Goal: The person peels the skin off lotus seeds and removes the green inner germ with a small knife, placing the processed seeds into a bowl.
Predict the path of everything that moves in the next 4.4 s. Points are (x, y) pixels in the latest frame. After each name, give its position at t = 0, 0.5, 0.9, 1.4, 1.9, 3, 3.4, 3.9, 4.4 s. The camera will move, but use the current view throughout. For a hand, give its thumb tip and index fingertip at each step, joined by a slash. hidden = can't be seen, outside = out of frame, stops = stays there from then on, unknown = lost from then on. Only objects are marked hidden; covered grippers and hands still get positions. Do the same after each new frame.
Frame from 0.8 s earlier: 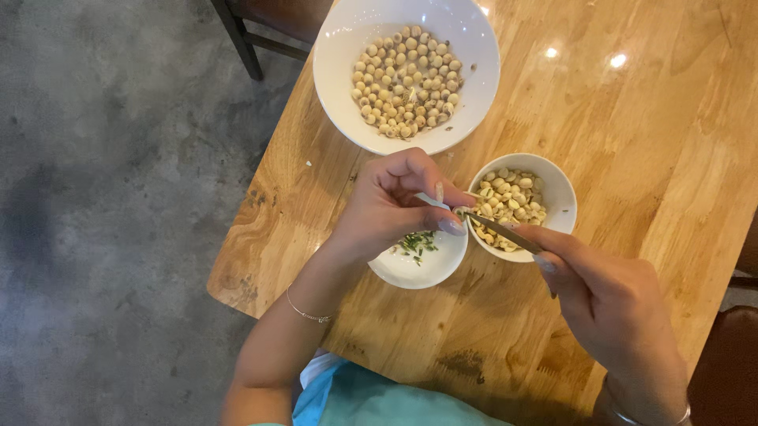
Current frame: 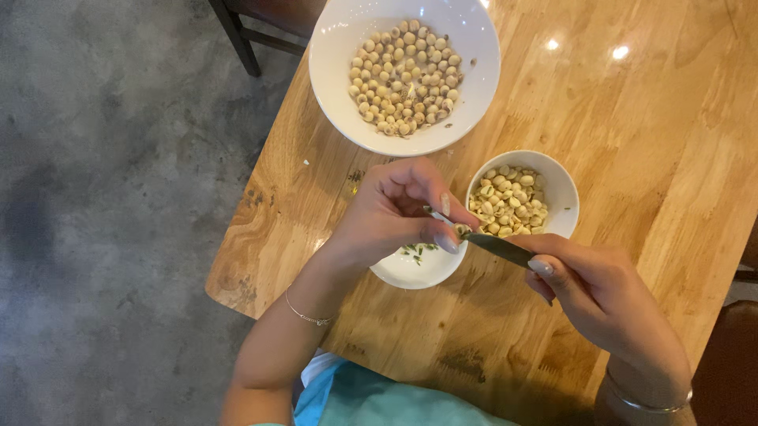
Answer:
small knife with orange handle: (521, 257) (511, 257) (511, 256) (583, 224) (595, 200) (525, 103) (511, 101) (505, 110) (504, 113)
lotus seed: (462, 228) (455, 231) (457, 228) (486, 210) hidden hidden hidden hidden hidden
left hand: (453, 238)/(434, 210) (449, 242)/(435, 205) (448, 232)/(439, 200) (482, 212)/(482, 193) (459, 175)/(457, 156) (441, 173)/(429, 160) (431, 167)/(419, 159) (423, 160)/(411, 152) (413, 151)/(403, 143)
right hand: (536, 257)/(513, 244) (523, 263)/(501, 239) (521, 270)/(501, 236) (581, 227)/(566, 192) (601, 217)/(590, 168) (500, 160)/(502, 134) (480, 162)/(486, 143) (482, 167)/(484, 152) (480, 174)/(485, 154)

